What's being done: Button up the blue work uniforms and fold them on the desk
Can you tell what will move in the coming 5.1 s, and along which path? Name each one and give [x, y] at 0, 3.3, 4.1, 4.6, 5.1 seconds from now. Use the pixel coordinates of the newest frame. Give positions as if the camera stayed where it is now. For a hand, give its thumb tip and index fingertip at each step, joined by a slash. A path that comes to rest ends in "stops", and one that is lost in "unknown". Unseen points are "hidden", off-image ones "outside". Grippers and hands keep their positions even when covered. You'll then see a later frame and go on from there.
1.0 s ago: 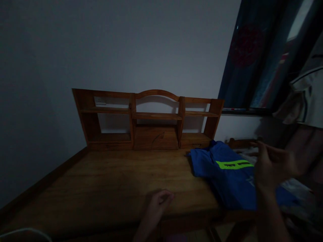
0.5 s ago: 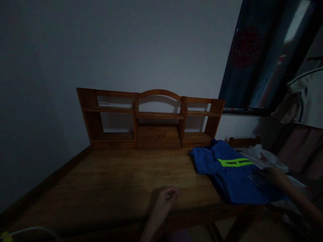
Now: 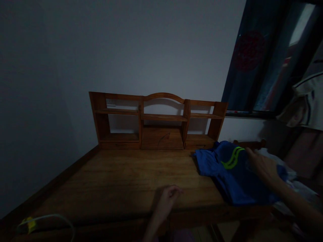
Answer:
blue work shirt with neon reflective stripe: [239, 171] [167, 178] [177, 183] [179, 180] [168, 188]
left hand: [180, 190]/[183, 192] [204, 235]/[203, 205] [95, 192]/[95, 194] unknown
right hand: [252, 158]/[247, 151] [180, 174]/[181, 161] [214, 152]/[213, 148] [194, 164]/[190, 160] [195, 166]/[190, 155]

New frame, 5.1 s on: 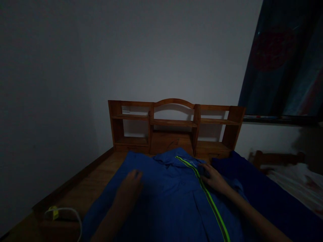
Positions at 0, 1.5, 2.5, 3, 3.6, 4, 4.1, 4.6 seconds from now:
blue work shirt with neon reflective stripe: [174, 198] [180, 193] [180, 195] stops
right hand: [204, 177]/[199, 164] [206, 176]/[205, 176] [207, 177]/[206, 178] [207, 178]/[206, 178] [206, 178]/[206, 178] [204, 177]/[204, 176] [204, 177]/[204, 176] [205, 171]/[204, 172]

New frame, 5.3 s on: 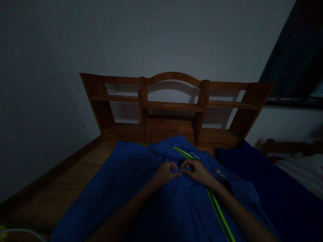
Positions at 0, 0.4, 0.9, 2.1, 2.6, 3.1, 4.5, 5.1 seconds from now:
blue work shirt with neon reflective stripe: [172, 193] [171, 196] [172, 196] [173, 198] [173, 199] [173, 199] [175, 197] [179, 198]
left hand: [181, 173]/[179, 170] [182, 179]/[182, 176] [182, 179]/[180, 176] [182, 173]/[181, 176] [182, 175]/[181, 177] [182, 178]/[183, 176] [177, 174]/[177, 169] [174, 171]/[173, 169]
right hand: [183, 170]/[182, 168] [186, 179]/[186, 176] [186, 180]/[185, 178] [186, 171]/[184, 170] [187, 176]/[185, 174] [187, 179]/[186, 176] [189, 165]/[189, 166] [199, 162]/[197, 156]

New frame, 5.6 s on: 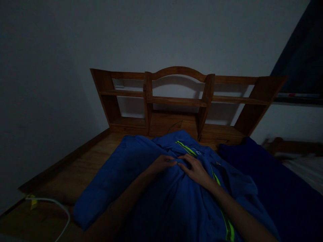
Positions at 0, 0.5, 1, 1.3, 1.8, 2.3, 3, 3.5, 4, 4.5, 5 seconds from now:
blue work shirt with neon reflective stripe: [176, 190] [174, 190] [175, 189] [174, 190] [174, 191] [173, 191] [177, 192] [175, 180] [167, 181] [169, 183] [169, 185]
left hand: [177, 163]/[178, 163] [177, 164]/[179, 165] [176, 165]/[177, 164] [177, 165]/[177, 163] [179, 164]/[178, 162] [179, 162]/[178, 161] [165, 164]/[164, 162] [171, 155]/[171, 151] [171, 154]/[172, 151] [169, 155]/[172, 152] [170, 155]/[173, 154]
right hand: [181, 164]/[179, 159] [181, 164]/[182, 163] [180, 166]/[180, 164] [181, 165]/[181, 163] [181, 164]/[181, 161] [182, 161]/[181, 158] [193, 152]/[191, 150] [204, 147]/[206, 149] [179, 148]/[176, 141] [175, 153]/[175, 152] [175, 154]/[176, 152]

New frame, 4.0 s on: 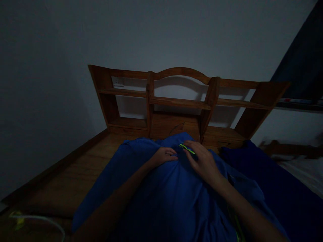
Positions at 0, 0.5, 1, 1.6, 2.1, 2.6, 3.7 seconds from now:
right hand: [189, 154]/[185, 147] [182, 159]/[181, 157] stops

